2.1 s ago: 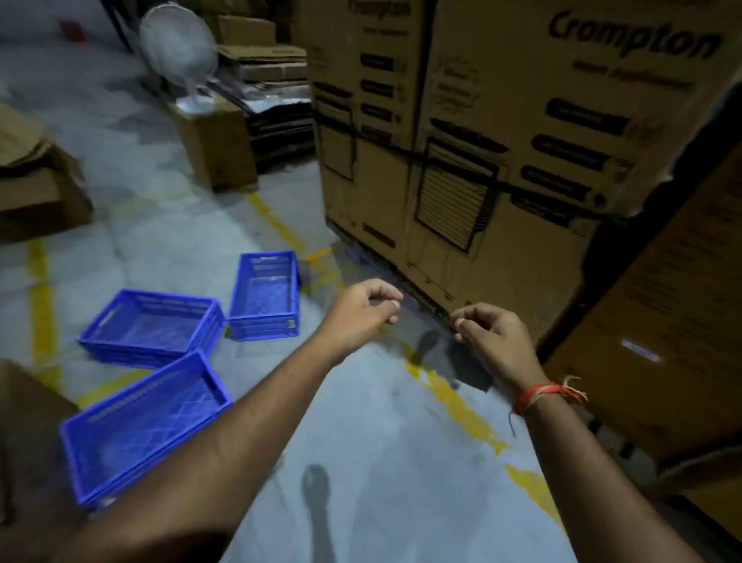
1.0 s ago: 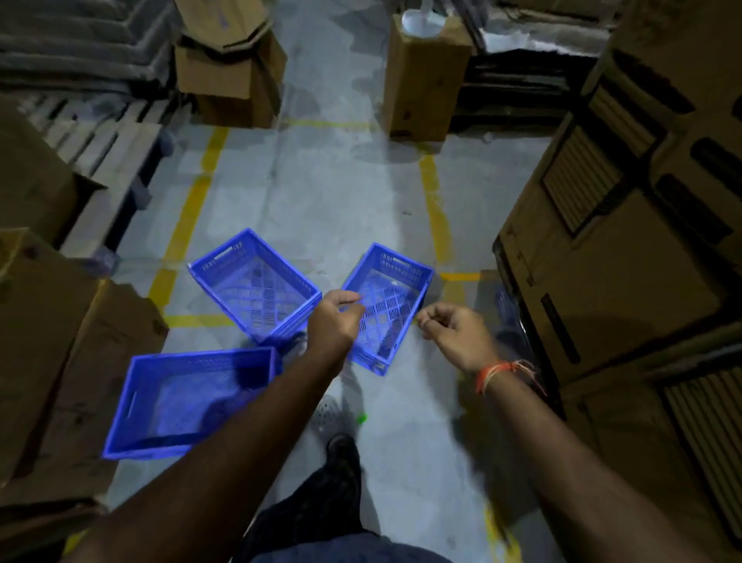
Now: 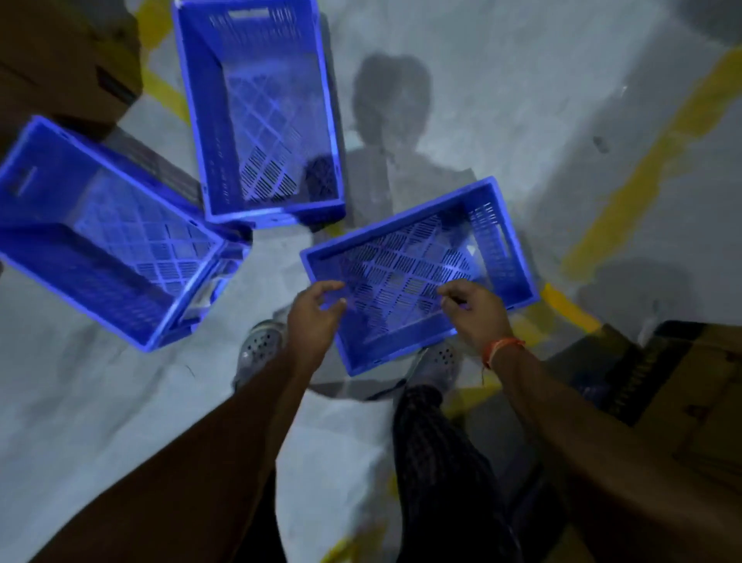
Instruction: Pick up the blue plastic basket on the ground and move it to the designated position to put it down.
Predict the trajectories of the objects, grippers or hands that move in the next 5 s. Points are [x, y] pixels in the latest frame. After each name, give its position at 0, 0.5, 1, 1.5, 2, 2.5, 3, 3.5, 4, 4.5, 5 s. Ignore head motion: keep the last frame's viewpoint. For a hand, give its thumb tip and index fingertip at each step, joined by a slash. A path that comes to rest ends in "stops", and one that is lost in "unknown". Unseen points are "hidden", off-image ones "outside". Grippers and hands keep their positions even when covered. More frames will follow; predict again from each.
blue plastic basket: [417, 275] [417, 275] [395, 272] [362, 269] [362, 268] [361, 281] [330, 323] [250, 504] outside outside outside
left hand: [347, 303]/[347, 291] [350, 317]/[347, 304] [307, 306]/[310, 288] [268, 296]/[272, 275] [277, 305]/[278, 289] [248, 306]/[260, 286] [120, 290]/[163, 265] outside/[3, 367] outside outside outside
right hand: [445, 305]/[440, 298] [460, 276]/[460, 269] [435, 278]/[434, 268] [426, 276]/[426, 265] [441, 271]/[445, 259] [461, 295]/[453, 282] [462, 412]/[465, 381] outside outside outside outside

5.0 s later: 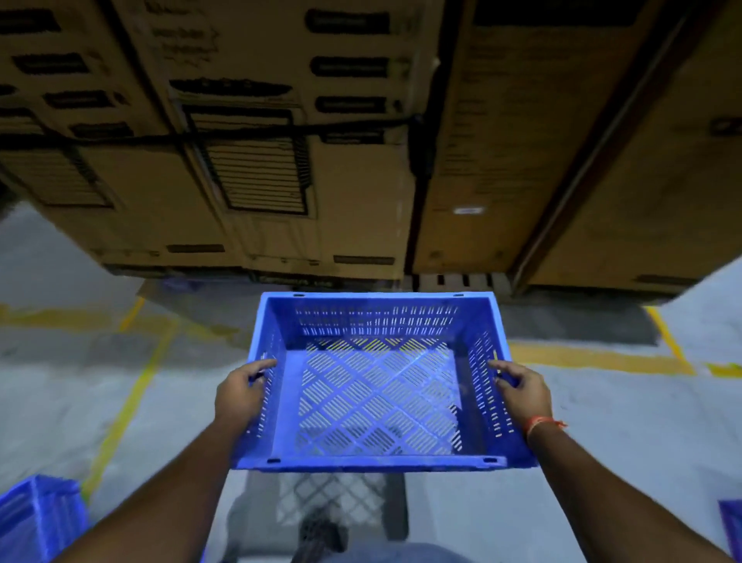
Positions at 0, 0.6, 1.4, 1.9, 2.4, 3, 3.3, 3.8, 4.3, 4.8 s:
blue plastic basket: [381, 383] [506, 413] [487, 398] [466, 382] [466, 391] [467, 391] [455, 383] stops
left hand: [260, 383]/[273, 365] [423, 397]/[435, 380] [429, 366]/[428, 356] [420, 367]/[420, 357] [418, 379]/[418, 366] [425, 378]/[422, 373] [443, 366]/[439, 353] [557, 373]/[560, 362] outside outside
right hand: [497, 385]/[488, 366] [692, 439]/[675, 414] [577, 385]/[568, 373] [535, 373]/[531, 365] [533, 384]/[528, 375] [532, 389]/[530, 377] [544, 381]/[542, 368] [647, 407]/[642, 392] outside outside

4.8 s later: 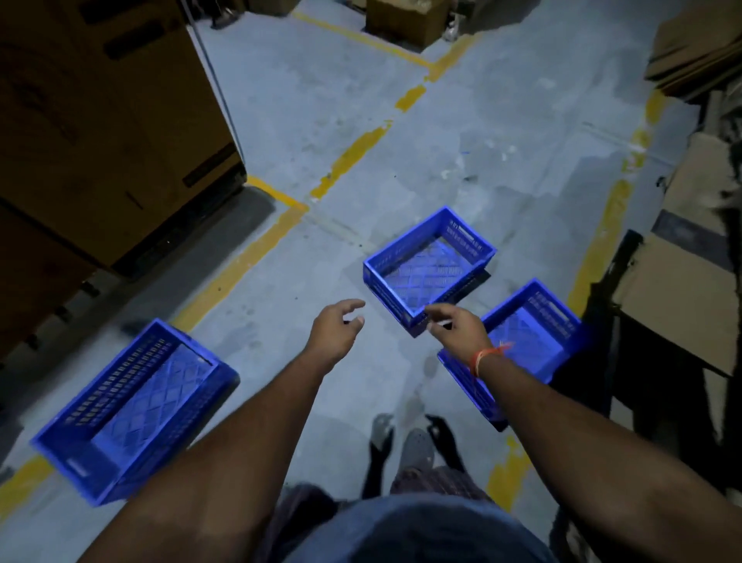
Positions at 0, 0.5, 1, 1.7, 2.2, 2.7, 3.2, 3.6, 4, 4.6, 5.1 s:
blue plastic basket: [429, 269] [429, 269] [429, 269] [429, 269] [421, 275] [406, 272] [389, 276] [364, 263] [328, 271] [224, 384] [158, 430]
left hand: [360, 318]/[363, 303] [389, 264]/[390, 255] [389, 238]/[387, 238] [390, 280]/[379, 279] [383, 281]/[379, 275] [362, 276]/[358, 268] [335, 280]/[334, 269] [287, 270]/[286, 255] [230, 307]/[224, 283] [83, 555]/[62, 522] outside
right hand: [431, 327]/[426, 312] [443, 267]/[437, 259] [437, 237]/[432, 234] [446, 253]/[443, 250] [458, 240]/[456, 236] [449, 246]/[449, 240] [443, 244]/[434, 240] [428, 215]/[416, 209] [402, 205]/[386, 201] [296, 277]/[275, 278] [221, 327]/[202, 328]

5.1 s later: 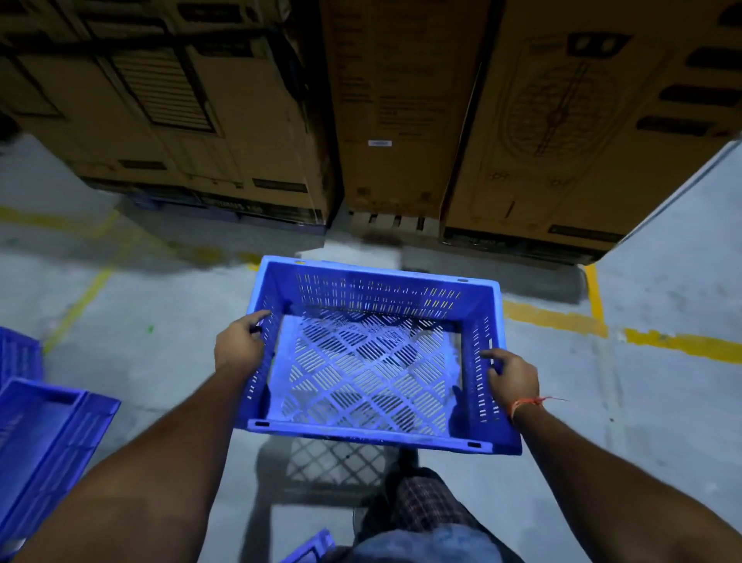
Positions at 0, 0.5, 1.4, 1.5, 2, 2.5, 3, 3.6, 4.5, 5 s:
blue plastic basket: [378, 356] [366, 283] [371, 274] [371, 274] [368, 279] [368, 283] [369, 284] [365, 284] stops
left hand: [252, 337]/[267, 314] [276, 268]/[285, 252] [314, 267]/[322, 258] [313, 267]/[322, 259] [312, 267]/[319, 263] [311, 272]/[317, 270] [309, 273]/[316, 269] [304, 277]/[312, 271] [304, 280]/[310, 274] [299, 261]/[302, 252]
right hand: [493, 373]/[481, 356] [452, 304]/[447, 292] [432, 292]/[428, 284] [432, 291]/[428, 284] [424, 297]/[424, 290] [425, 298]/[423, 293] [426, 298]/[422, 294] [421, 297]/[418, 293] [419, 302]/[419, 295] [408, 295]/[415, 287]

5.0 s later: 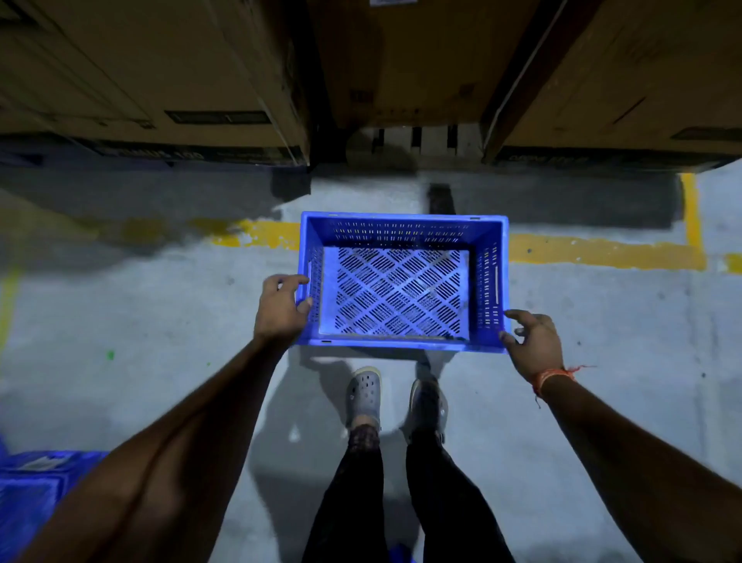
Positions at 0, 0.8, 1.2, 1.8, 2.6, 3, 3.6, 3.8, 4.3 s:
blue plastic basket: [35, 497] [35, 497] [35, 497] [35, 497] [35, 497] [35, 497] [35, 497] [35, 497] [53, 524]
left hand: [307, 303]/[306, 282] [270, 391]/[270, 352] [144, 550]/[146, 508] outside outside outside outside outside outside
right hand: [503, 336]/[508, 315] [505, 353]/[493, 321] [397, 439]/[379, 409] outside outside outside outside outside [12, 496]/[5, 488]

